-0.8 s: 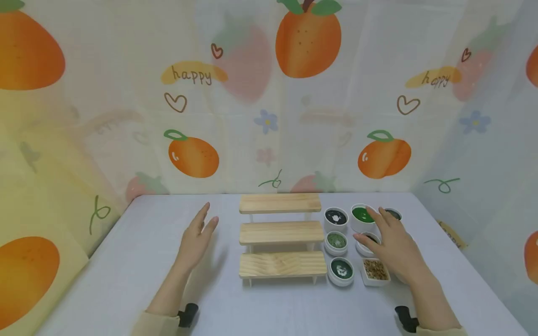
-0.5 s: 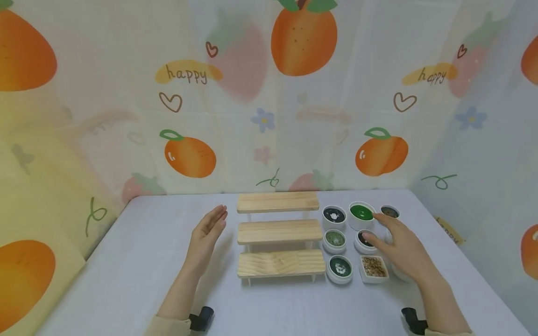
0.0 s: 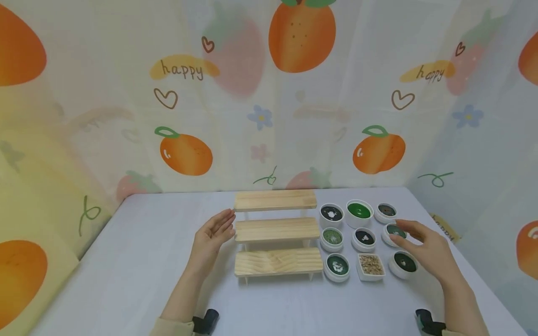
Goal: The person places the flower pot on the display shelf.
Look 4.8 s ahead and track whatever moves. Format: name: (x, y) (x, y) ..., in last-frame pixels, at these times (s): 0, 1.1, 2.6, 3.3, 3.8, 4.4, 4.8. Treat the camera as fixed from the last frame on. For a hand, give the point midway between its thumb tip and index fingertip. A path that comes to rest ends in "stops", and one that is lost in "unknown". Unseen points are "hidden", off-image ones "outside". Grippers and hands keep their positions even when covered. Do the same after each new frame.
round white pot with dark green filling: (403, 265) (403, 265) (404, 264) (403, 251) (368, 228) (321, 212) (290, 202)
right hand: (386, 228) (398, 251) (396, 261) (397, 247) (363, 226) (316, 211) (284, 201)

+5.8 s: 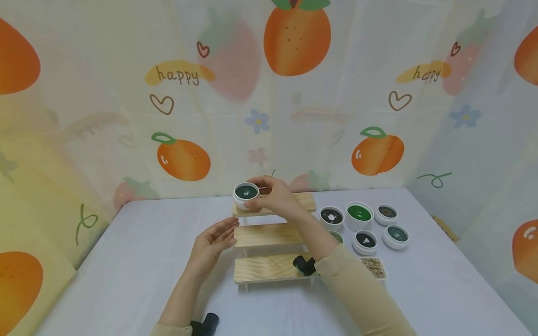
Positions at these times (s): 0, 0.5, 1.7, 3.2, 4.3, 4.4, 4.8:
right hand: (241, 193) (239, 192) (240, 193) (300, 189) (360, 223) (363, 227) (369, 242)

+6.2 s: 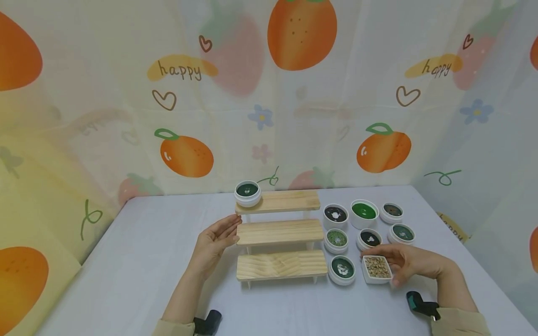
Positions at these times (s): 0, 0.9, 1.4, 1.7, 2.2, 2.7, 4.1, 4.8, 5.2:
square white pot with pebbles: (377, 269) (377, 268) (375, 268) (378, 266) (378, 253) (367, 238) (330, 206) (306, 198) (294, 194)
right hand: (371, 267) (370, 264) (369, 264) (371, 260) (372, 249) (360, 235) (323, 205) (299, 198) (287, 193)

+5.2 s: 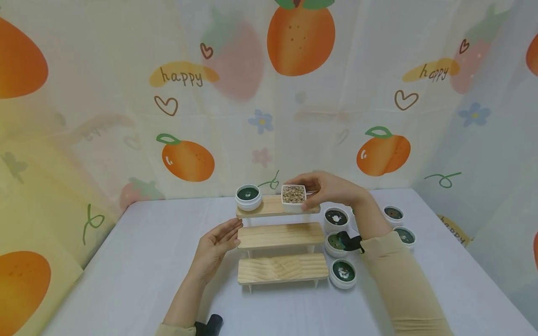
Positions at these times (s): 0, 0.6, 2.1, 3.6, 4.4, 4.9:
square white pot with pebbles: (293, 197) (283, 196) stops
right hand: (287, 196) (278, 193) (276, 192) (308, 195) (340, 213) (343, 238)

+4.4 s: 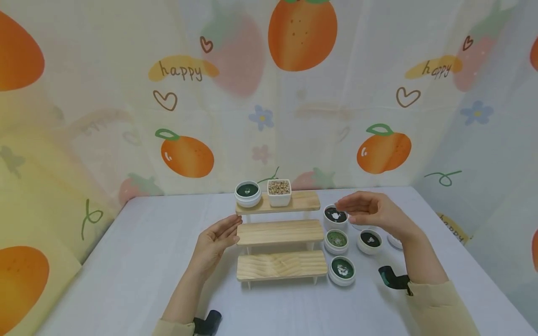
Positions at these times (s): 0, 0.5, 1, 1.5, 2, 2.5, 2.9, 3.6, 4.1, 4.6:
round white pot with green and white filling: (341, 271) (341, 271) (341, 271) (341, 271) (341, 271) (342, 271) (342, 271) (343, 270) (345, 266) (346, 250)
right hand: (340, 211) (342, 235) (343, 254) (339, 261) (338, 265) (336, 267) (335, 268) (336, 267) (339, 263) (339, 248)

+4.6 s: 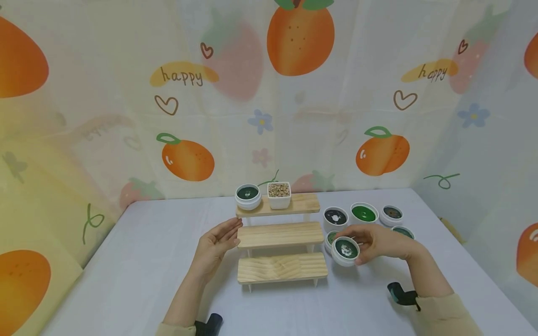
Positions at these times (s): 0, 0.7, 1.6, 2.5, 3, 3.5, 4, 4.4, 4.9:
round white pot with green and white filling: (346, 251) (344, 221) (331, 197) (314, 192) (310, 192) stops
right hand: (339, 249) (337, 220) (325, 197) (307, 191) (303, 191) (302, 191) (301, 190) (302, 190) (309, 188)

